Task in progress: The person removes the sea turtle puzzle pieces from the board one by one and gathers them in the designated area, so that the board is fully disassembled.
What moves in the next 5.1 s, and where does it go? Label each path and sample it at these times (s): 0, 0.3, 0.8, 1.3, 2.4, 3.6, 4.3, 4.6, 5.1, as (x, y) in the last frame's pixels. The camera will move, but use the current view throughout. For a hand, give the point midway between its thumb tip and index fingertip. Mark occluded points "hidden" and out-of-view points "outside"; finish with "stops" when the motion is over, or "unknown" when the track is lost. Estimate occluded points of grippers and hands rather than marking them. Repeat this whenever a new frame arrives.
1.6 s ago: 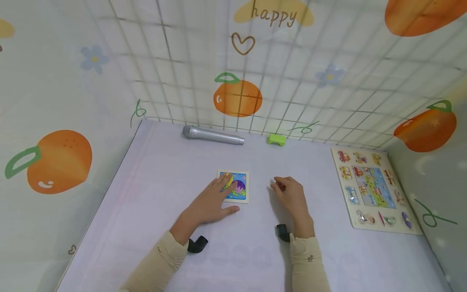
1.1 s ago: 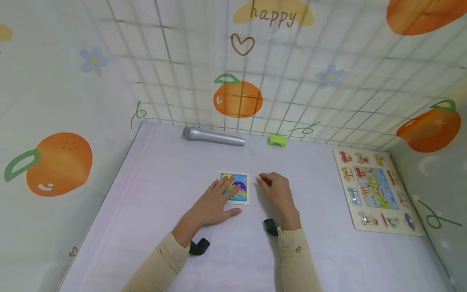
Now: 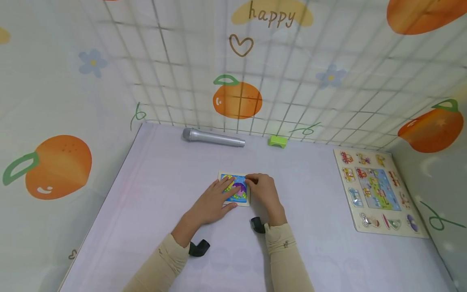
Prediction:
blue puzzle piece with a purple tab: (242, 179) (243, 179) (243, 178) (243, 178) (294, 172) (313, 171) stops
right hand: (243, 179) (244, 178) (245, 177) (244, 177) (298, 171) (315, 171) stops

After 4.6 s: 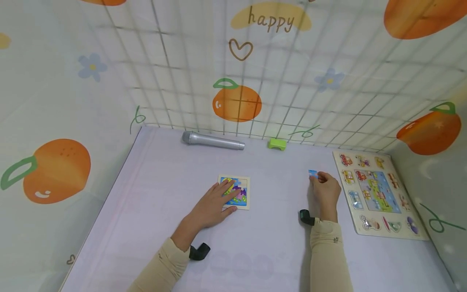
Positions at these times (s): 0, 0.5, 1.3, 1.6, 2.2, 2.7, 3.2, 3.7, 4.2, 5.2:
right hand: (314, 175) (315, 176) (284, 175) (258, 181) (241, 184) stops

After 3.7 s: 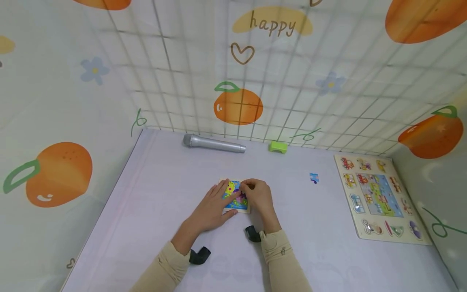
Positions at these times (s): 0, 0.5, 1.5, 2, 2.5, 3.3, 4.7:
blue puzzle piece with a yellow tab: (236, 184) (236, 184) (236, 184) (235, 185) (235, 186) (236, 184) (298, 174)
right hand: (240, 185) (240, 185) (239, 185) (239, 189) (235, 187) (239, 182) (301, 172)

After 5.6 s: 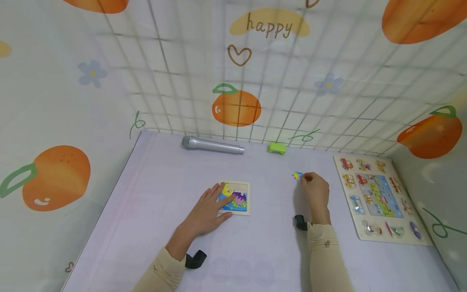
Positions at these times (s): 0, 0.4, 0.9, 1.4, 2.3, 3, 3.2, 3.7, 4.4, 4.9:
right hand: (301, 177) (298, 183) (299, 182) (280, 182) (230, 186) stops

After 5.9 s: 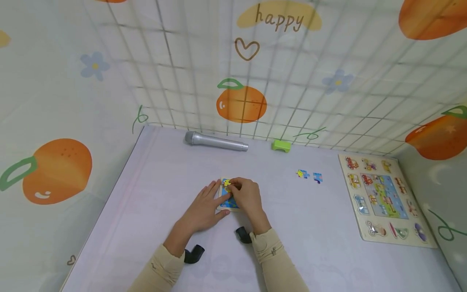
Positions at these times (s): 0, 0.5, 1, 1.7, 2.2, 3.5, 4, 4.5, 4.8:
blue and yellow corner puzzle piece: (226, 182) (227, 184) (228, 181) (242, 176) (252, 174) (276, 171) (280, 170) (283, 171) (284, 171)
right hand: (227, 184) (228, 185) (230, 183) (244, 178) (255, 176) (278, 172) (283, 171) (285, 172) (287, 173)

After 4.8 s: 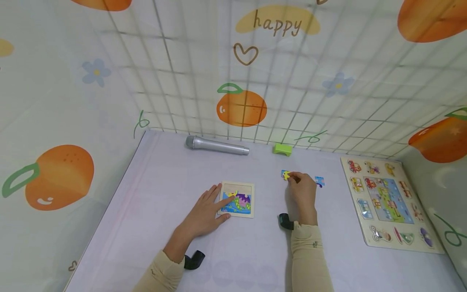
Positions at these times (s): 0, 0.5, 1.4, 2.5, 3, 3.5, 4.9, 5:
right hand: (289, 176) (289, 177) (276, 178) (248, 198) (247, 199) (248, 199) stops

